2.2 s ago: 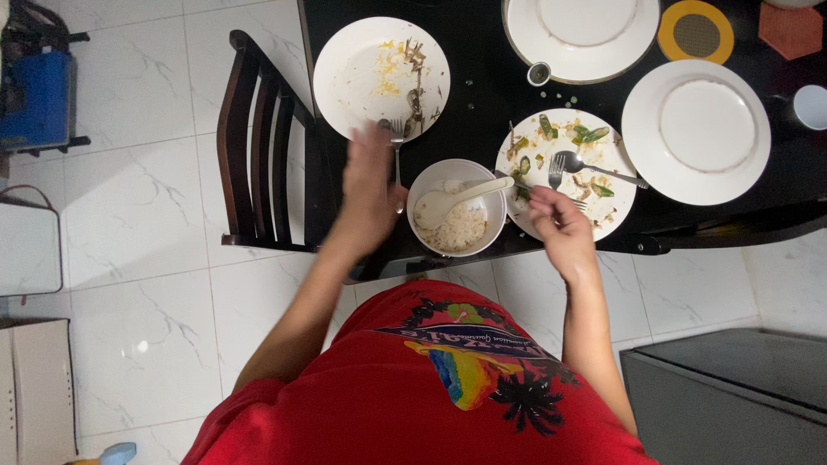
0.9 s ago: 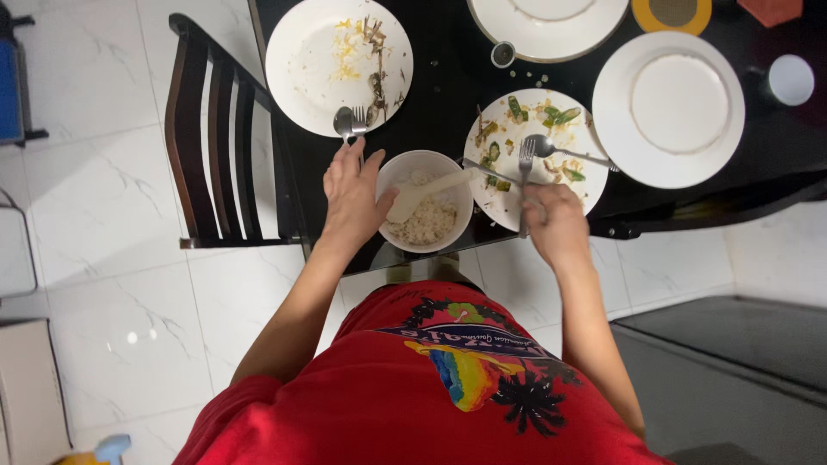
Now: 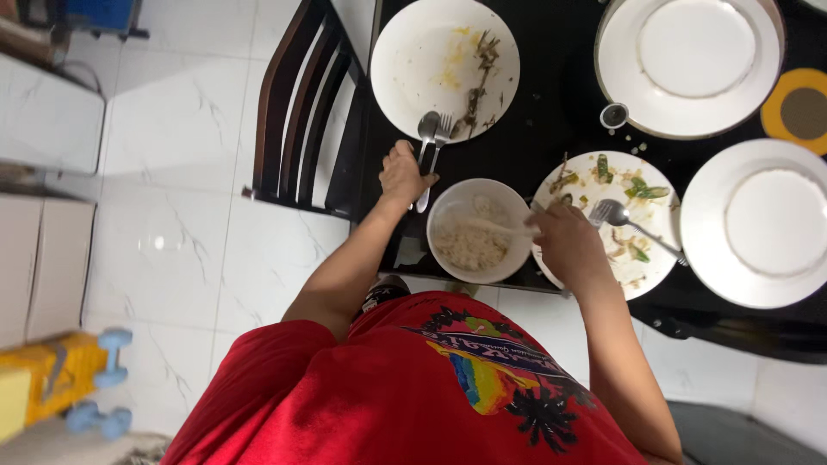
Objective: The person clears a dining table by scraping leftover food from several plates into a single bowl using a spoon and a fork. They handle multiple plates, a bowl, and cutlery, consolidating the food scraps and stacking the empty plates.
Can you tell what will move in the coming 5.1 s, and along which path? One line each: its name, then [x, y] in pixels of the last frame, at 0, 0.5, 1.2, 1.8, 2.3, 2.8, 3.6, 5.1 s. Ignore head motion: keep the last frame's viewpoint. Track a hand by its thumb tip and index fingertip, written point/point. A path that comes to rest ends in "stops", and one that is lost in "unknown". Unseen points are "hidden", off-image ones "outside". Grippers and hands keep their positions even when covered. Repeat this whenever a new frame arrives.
white plastic rice paddle: [498, 227] [624, 235] [679, 243] stops
metal spoon and fork pair: [429, 150] [537, 168] [655, 189] [739, 186] [670, 234] [649, 248] [542, 165] outside
metal fork: [598, 217] [598, 217] [598, 217] outside [776, 289] [807, 332] [683, 233] outside
left hand: [435, 179]/[409, 148] [514, 192]/[515, 185] [605, 210]/[594, 201] [672, 203]/[671, 195] [607, 248]/[624, 226] [587, 262]/[591, 249] [516, 174]/[525, 178] outside
right hand: [535, 237]/[528, 223] [671, 285]/[668, 273] [788, 235]/[780, 227] [766, 205]/[761, 206] [711, 325]/[701, 323] [713, 363]/[704, 355] [623, 282]/[622, 272] [444, 212]/[448, 220]

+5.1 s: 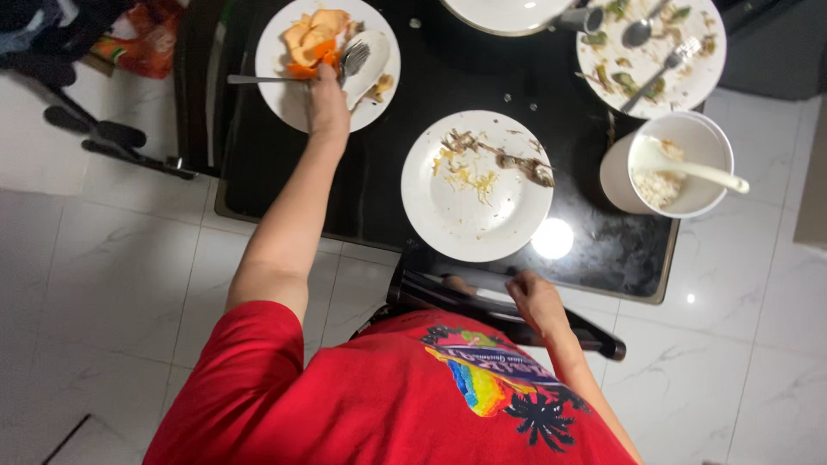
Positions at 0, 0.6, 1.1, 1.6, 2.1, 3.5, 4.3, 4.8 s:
large white dinner plate: [477, 185] [477, 185] [476, 194] [492, 189] [570, 212] [579, 235] [574, 232] [570, 229]
white rice bowl: [673, 164] [673, 164] [675, 194] [665, 219] outside stops
white plastic rice paddle: [682, 167] [682, 167] [682, 167] [611, 198] [621, 235] [649, 183] [629, 214] [652, 214]
metal spoon and fork pair: [346, 67] [398, 106] stops
metal fork: [346, 62] [398, 87] stops
left hand: [336, 79]/[333, 69] [395, 197]/[374, 182] [425, 220]/[428, 191] [428, 232]/[432, 193] [516, 226]/[526, 190] [557, 207]/[551, 184] [563, 194]/[553, 177] [555, 189]/[546, 173]
right hand: [507, 282]/[513, 283] [561, 283]/[568, 280] [666, 233]/[656, 226] [631, 218]/[634, 207] [650, 270]/[642, 268] [655, 231]/[652, 233] [636, 260]/[631, 258] [653, 251]/[650, 254]

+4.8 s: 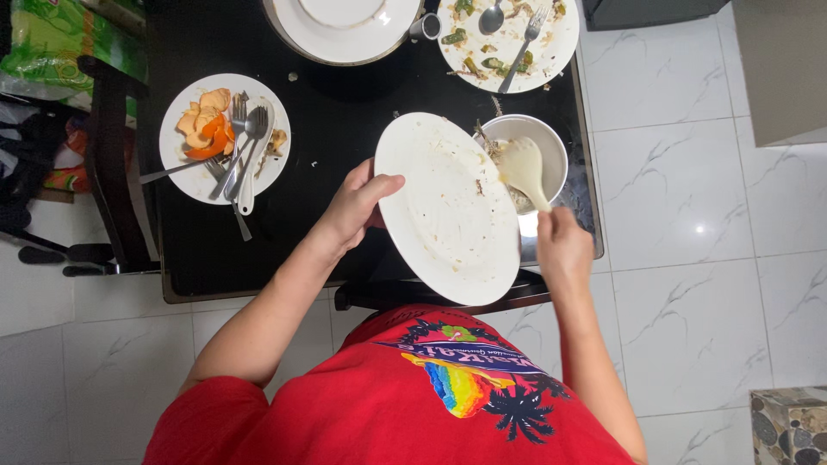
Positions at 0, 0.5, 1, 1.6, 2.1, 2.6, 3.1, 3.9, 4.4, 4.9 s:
large white dinner plate: [447, 209] [448, 206] [438, 176] [444, 150] [441, 157] [447, 173] [451, 174] [470, 225] [485, 222] [484, 216]
white plastic rice paddle: [526, 174] [511, 165] [501, 184] [524, 207] [532, 191] [521, 182] [516, 204] [559, 165] [551, 159] [541, 178]
left hand: [398, 176]/[406, 162] [405, 176]/[411, 163] [393, 165]/[401, 145] [406, 155]/[408, 143] [405, 160]/[405, 148] [407, 173]/[409, 160] [413, 174]/[414, 159] [428, 190]/[434, 175] [437, 186]/[443, 175] [433, 187]/[438, 170]
right hand: [540, 210]/[544, 213] [536, 212]/[541, 211] [516, 233]/[518, 234] [539, 250]/[539, 252] [537, 240]/[535, 245] [536, 234]/[534, 235] [534, 249]/[535, 255] [568, 204]/[566, 214] [564, 204]/[563, 210] [565, 225]/[569, 228]

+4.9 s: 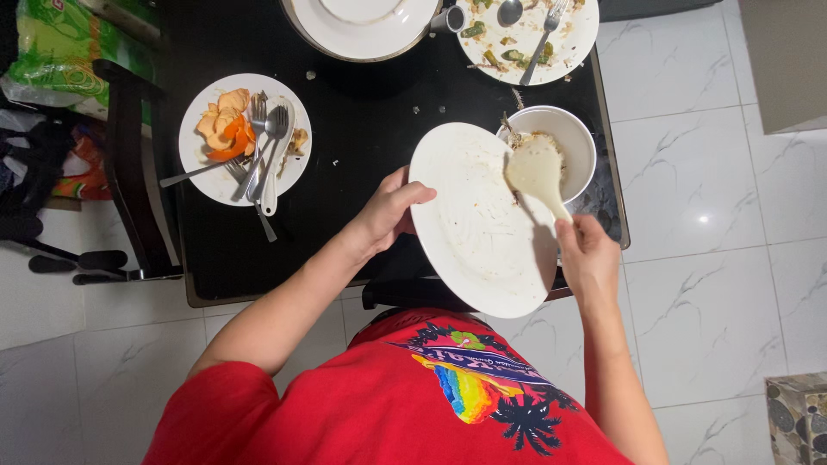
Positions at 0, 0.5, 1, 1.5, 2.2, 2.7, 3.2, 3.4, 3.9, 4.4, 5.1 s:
large white dinner plate: [483, 220] [482, 217] [479, 214] [392, 210] [401, 236] [383, 237] [370, 215] stops
white plastic rice paddle: [540, 177] [567, 171] [547, 186] [544, 192] stops
metal spoon and fork pair: [265, 145] [265, 145] [265, 145] [265, 145] [265, 145] [265, 145] [265, 145] [106, 147] [200, 128] [221, 147] [392, 205]
metal fork: [257, 129] [257, 129] [257, 129] [257, 129] [257, 129] [257, 129] [257, 129] [237, 136] [253, 121] [256, 140] [358, 170]
white serving spoon and fork bunch: [275, 158] [275, 158] [275, 158] [275, 158] [275, 158] [275, 158] [275, 158] [123, 151] [207, 131] [225, 145] [393, 195]
left hand: [432, 189]/[437, 172] [433, 191]/[439, 171] [427, 185]/[433, 167] [332, 225]/[338, 192] [363, 261]/[367, 244] [349, 258]/[334, 269] [244, 206]/[227, 197] [251, 192]/[218, 179] [263, 176]/[237, 157] [260, 169]/[246, 156] [410, 223]/[400, 213]
right hand: [565, 224]/[569, 227] [580, 210]/[583, 217] [571, 230]/[576, 234] [566, 232]/[572, 214] [499, 205]/[496, 186] [323, 187]/[314, 174] [324, 171]/[317, 169] [388, 156]/[383, 150] [507, 184]/[499, 157] [459, 196]/[461, 177] [417, 236]/[413, 235]

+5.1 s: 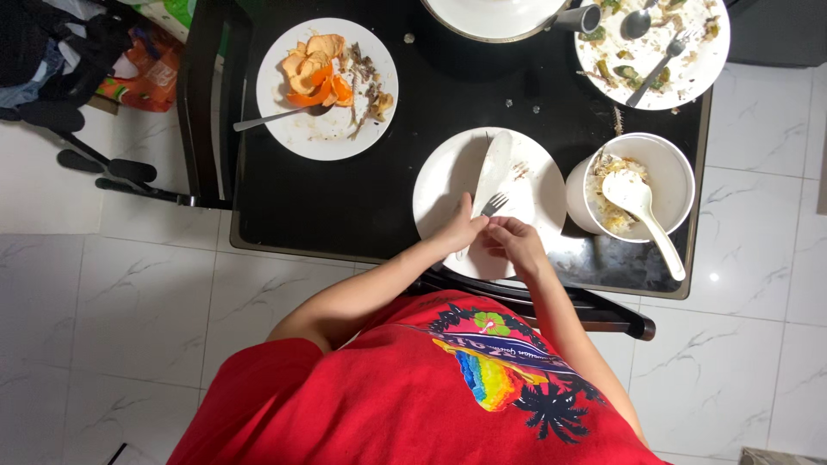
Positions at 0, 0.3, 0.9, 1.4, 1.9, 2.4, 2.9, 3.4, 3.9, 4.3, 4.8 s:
white plastic rice paddle: [640, 212] [640, 212] [640, 212] [640, 212] [640, 212] [630, 191] [645, 192] [663, 184] [581, 247] [582, 236] [610, 239]
metal fork: [442, 149] [485, 173] [475, 183] [475, 183] [475, 183] [475, 183] [475, 183] hidden hidden hidden hidden
metal spoon: [279, 116] [279, 116] [292, 108] [339, 154] [446, 185] [450, 194] [450, 194] hidden hidden hidden hidden
small white plate: [327, 89] [327, 89] [327, 89] [327, 89] [327, 89] [328, 83] [324, 84] [468, 151] [548, 191] [540, 181] [528, 203]
left hand: [485, 213]/[475, 201] [475, 239]/[473, 217] [264, 126]/[254, 92] [327, 188]/[328, 191] [429, 217]/[430, 222] [307, 136]/[299, 129] [302, 145]/[305, 120] [401, 208]/[416, 175] [482, 240]/[492, 202] [484, 241]/[489, 202] [464, 249]/[472, 208]
right hand: [493, 228]/[487, 226] [495, 224]/[493, 224] [512, 200]/[511, 200] [505, 212]/[506, 208] [495, 215]/[495, 209] [642, 230]/[660, 210] [656, 234]/[665, 219] [672, 229]/[686, 211] [623, 285]/[629, 258] [618, 277]/[622, 254] [638, 281]/[651, 257]

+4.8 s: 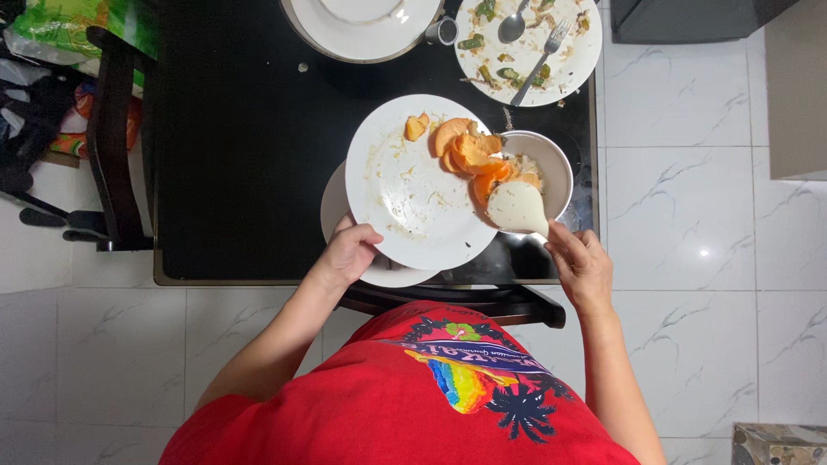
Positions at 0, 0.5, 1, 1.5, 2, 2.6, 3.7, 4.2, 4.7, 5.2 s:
white plastic rice paddle: [521, 211] [551, 197] [550, 173] [464, 222] [526, 174] [526, 188] [536, 174] [512, 189] [491, 166] [523, 177]
small white plate: [425, 182] [424, 191] [424, 200] [455, 189] [441, 204] [430, 203] [433, 150] [429, 136] [447, 155] [448, 165]
left hand: [376, 236]/[384, 195] [368, 230]/[379, 192] [367, 230]/[380, 194] [398, 216]/[414, 187] [389, 222]/[403, 190] [387, 226]/[397, 189] [398, 202]/[401, 158] [404, 189]/[406, 149] [418, 205]/[418, 162] [418, 214]/[418, 168]
right hand: [546, 246]/[552, 222] [574, 240]/[578, 217] [576, 213]/[576, 190] [500, 261]/[503, 232] [544, 225]/[549, 202] [543, 233]/[549, 209] [554, 225]/[556, 198] [537, 243]/[542, 217] [510, 224]/[518, 196] [538, 226]/[544, 199]

